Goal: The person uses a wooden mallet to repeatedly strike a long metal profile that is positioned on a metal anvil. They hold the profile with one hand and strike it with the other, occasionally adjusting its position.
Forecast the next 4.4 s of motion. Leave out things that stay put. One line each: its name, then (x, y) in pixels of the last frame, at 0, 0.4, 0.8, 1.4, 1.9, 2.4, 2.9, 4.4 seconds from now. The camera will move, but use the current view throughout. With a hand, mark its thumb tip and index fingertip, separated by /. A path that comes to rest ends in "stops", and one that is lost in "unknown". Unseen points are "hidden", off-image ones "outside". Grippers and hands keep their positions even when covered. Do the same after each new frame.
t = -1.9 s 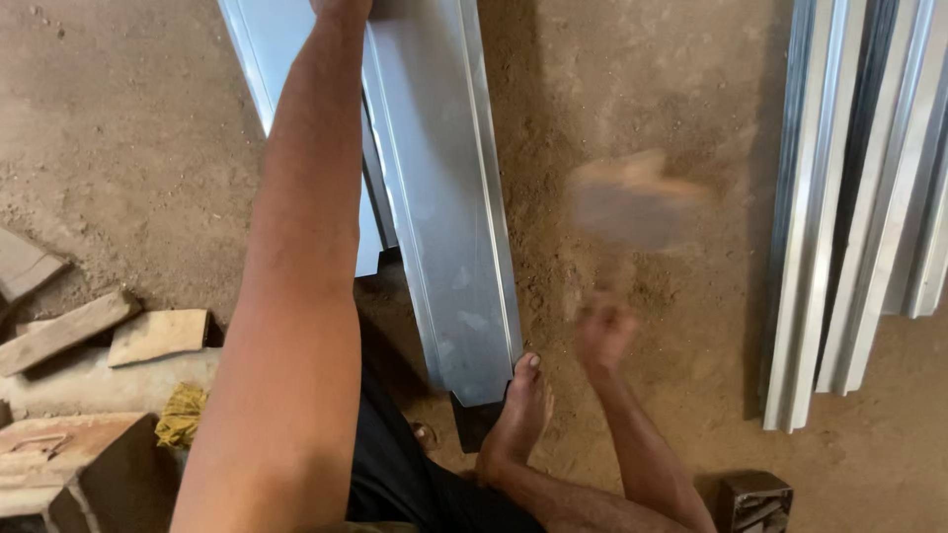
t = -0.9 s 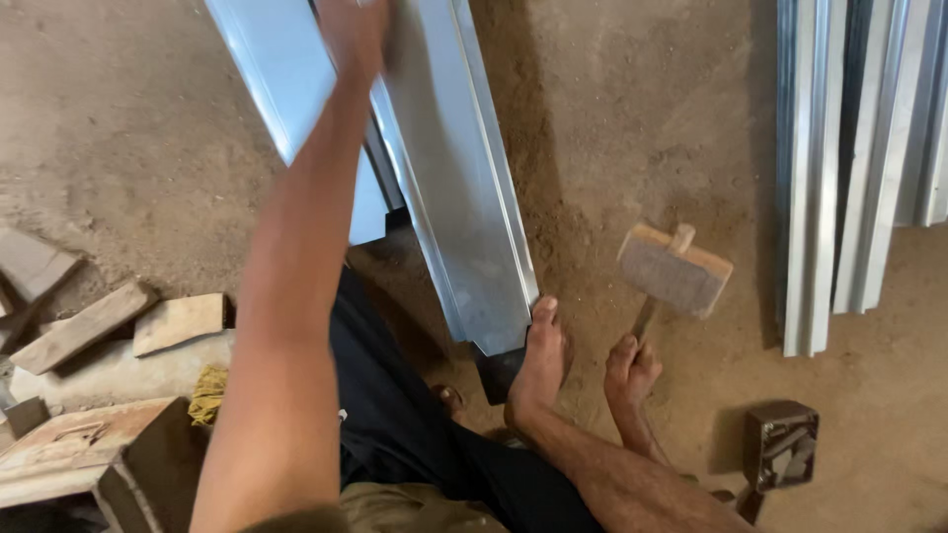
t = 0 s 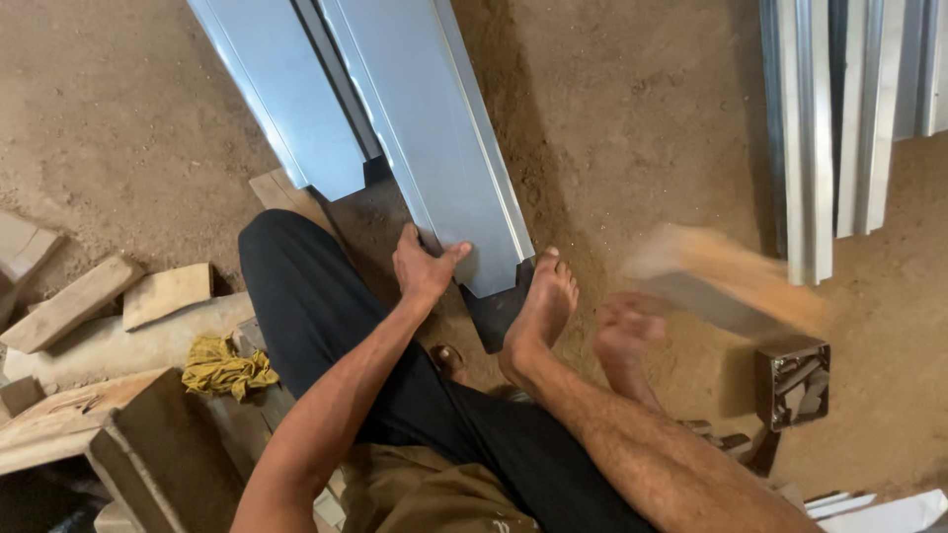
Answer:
wooden mallet: (726, 284) (680, 258) (634, 262) (640, 247) (650, 246) stops
wide sheet metal panel: (419, 96) (415, 89) (413, 19) outside (269, 31) stops
narrow ribbed metal profile: (871, 81) (871, 81) (871, 81) (871, 81) (871, 81) (871, 81) (837, 68) outside
left hand: (465, 244)/(429, 233) (466, 246)/(430, 233) (417, 191)/(437, 204) (280, 98)/(307, 128) (472, 92)/(431, 38) (490, 95)/(461, 75) (576, 45)/(548, 6) outside
right hand: (560, 269)/(553, 277) (551, 289)/(545, 280) (539, 253)/(535, 266) (612, 298)/(618, 298) (622, 301)/(631, 297) (901, 207)/(897, 226) (865, 262)/(856, 255) (494, 205)/(515, 176)

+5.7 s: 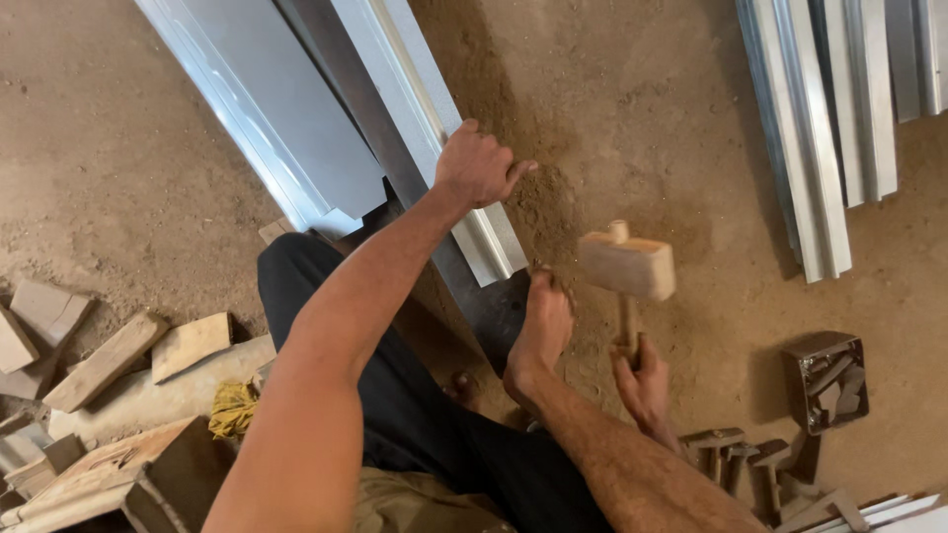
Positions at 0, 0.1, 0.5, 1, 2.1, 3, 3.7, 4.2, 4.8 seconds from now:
wooden mallet: (625, 265) (592, 251) (593, 250) (649, 244) outside outside outside outside outside
narrow ribbed metal profile: (421, 104) (421, 104) (424, 105) (426, 104) outside outside outside outside (404, 19)
left hand: (533, 167)/(482, 189) (534, 167)/(483, 188) (530, 168)/(487, 188) (524, 167)/(491, 182) outside outside outside outside outside
right hand: (627, 350)/(632, 346) (606, 339)/(614, 341) (592, 308)/(598, 310) (629, 315)/(624, 322) outside outside outside outside outside

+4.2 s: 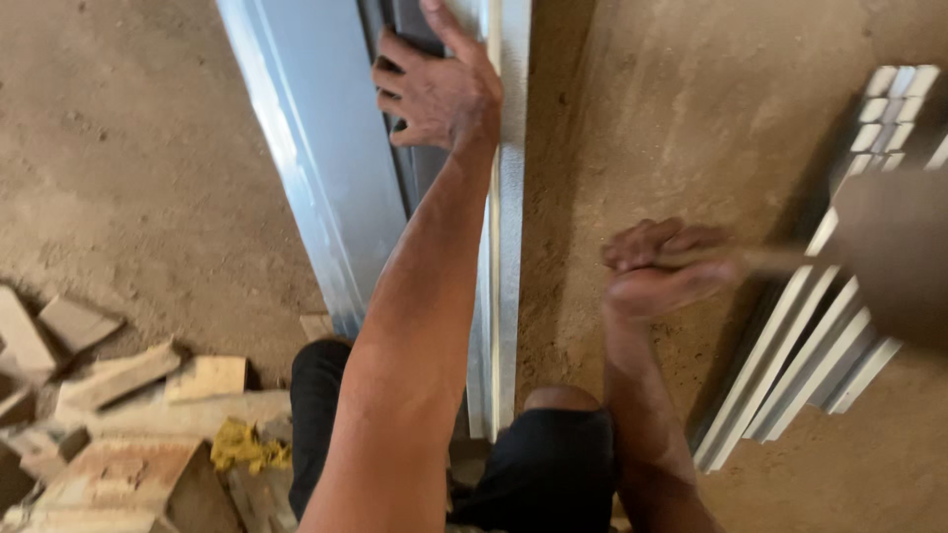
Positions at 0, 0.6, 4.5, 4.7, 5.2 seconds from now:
wooden mallet: (896, 252) (855, 410) (588, 406) (588, 423) (588, 423)
narrow ribbed metal profile: (501, 170) (505, 184) (486, 292) (473, 260) (463, 252)
left hand: (435, 3)/(382, 33) (460, 12)/(380, 35) (544, 302)/(553, 254) (469, 312)/(507, 294) unknown
right hand: (728, 264)/(669, 249) (678, 345)/(633, 316) (543, 445)/(550, 447) (566, 442)/(585, 441) (524, 391)/(572, 368)

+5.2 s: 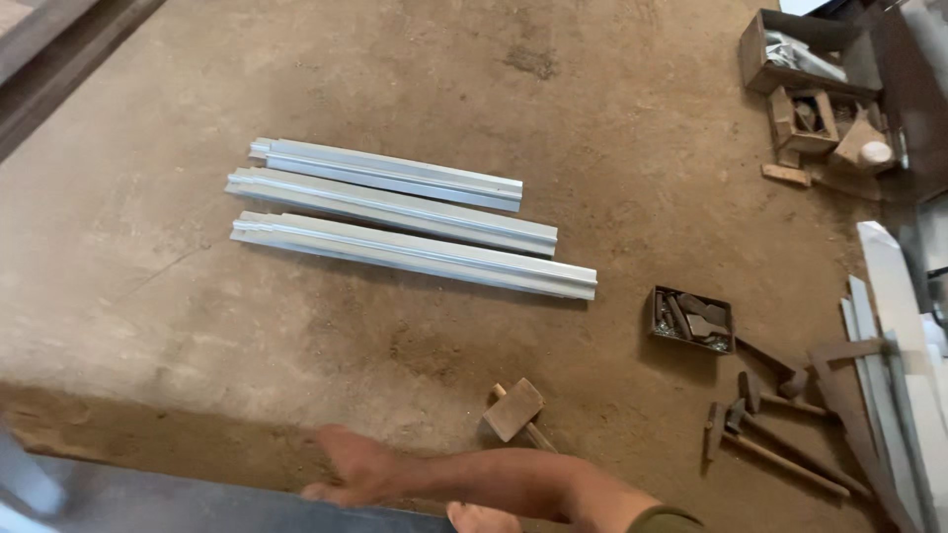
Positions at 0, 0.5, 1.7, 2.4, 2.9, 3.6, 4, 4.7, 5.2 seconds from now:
wooden mallet: (514, 410) (514, 410) (514, 410) (529, 404) (648, 389) (483, 386) (402, 377) outside (115, 273)
narrow ribbed metal profile: (169, 529) outside (216, 497) (287, 509) (310, 512) (304, 506) (220, 496) (166, 481) (159, 476)
right hand: (312, 495)/(307, 440) outside/(356, 495) (415, 532)/(418, 497) (569, 462)/(586, 465) (492, 503)/(511, 505) (523, 448)/(529, 459) (445, 411)/(456, 422) (56, 400)/(86, 407) (124, 372)/(150, 384)

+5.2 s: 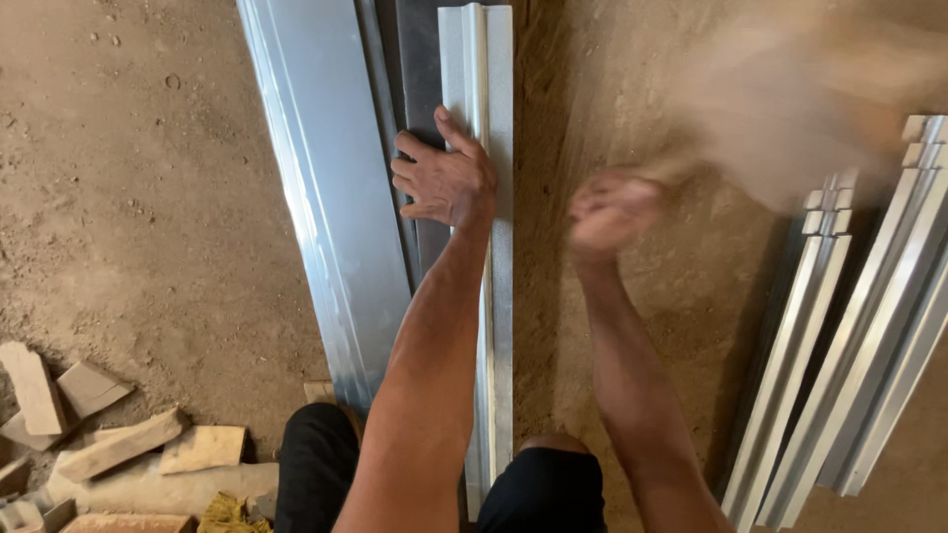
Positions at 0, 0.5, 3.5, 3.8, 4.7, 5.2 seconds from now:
wooden mallet: (792, 111) (863, 204) outside outside outside (589, 499)
right hand: (614, 157)/(593, 176) (691, 261)/(647, 250) outside/(582, 515) outside/(584, 532) (535, 529)/(519, 524) (543, 501)/(566, 487)

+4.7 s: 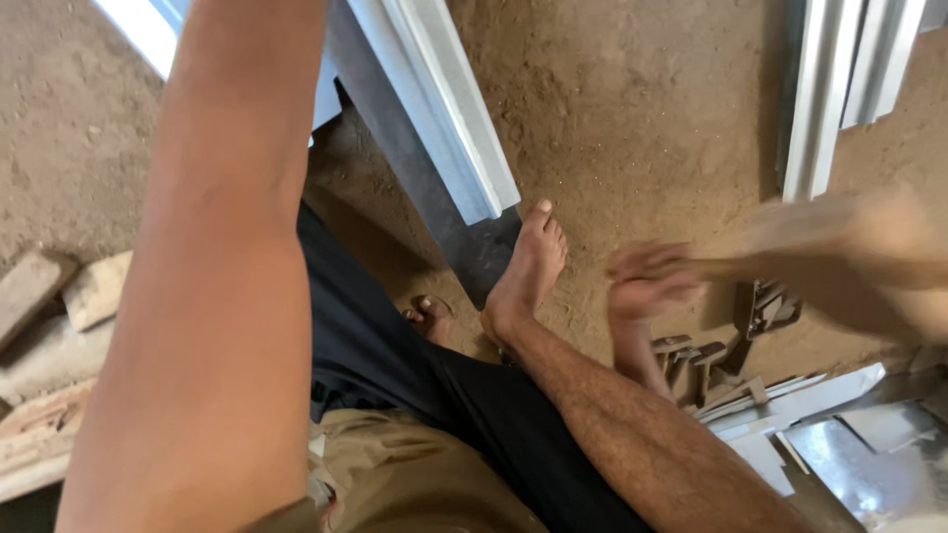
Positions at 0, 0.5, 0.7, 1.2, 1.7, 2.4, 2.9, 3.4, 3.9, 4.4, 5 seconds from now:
wooden mallet: (844, 259) (622, 182) stops
narrow ribbed metal profile: (886, 52) (886, 52) (886, 52) (886, 52) (886, 52) (886, 52) (886, 52) outside outside outside outside
right hand: (558, 214)/(541, 231) (562, 196)/(585, 170) (445, 144)/(471, 108) (601, 77)/(635, 49) (720, 216)/(758, 194) (781, 183)/(811, 163) (808, 156)/(853, 129) (914, 69)/(898, 77) (710, 169)/(690, 164) (466, 178)/(520, 104) (440, 169)/(483, 107)

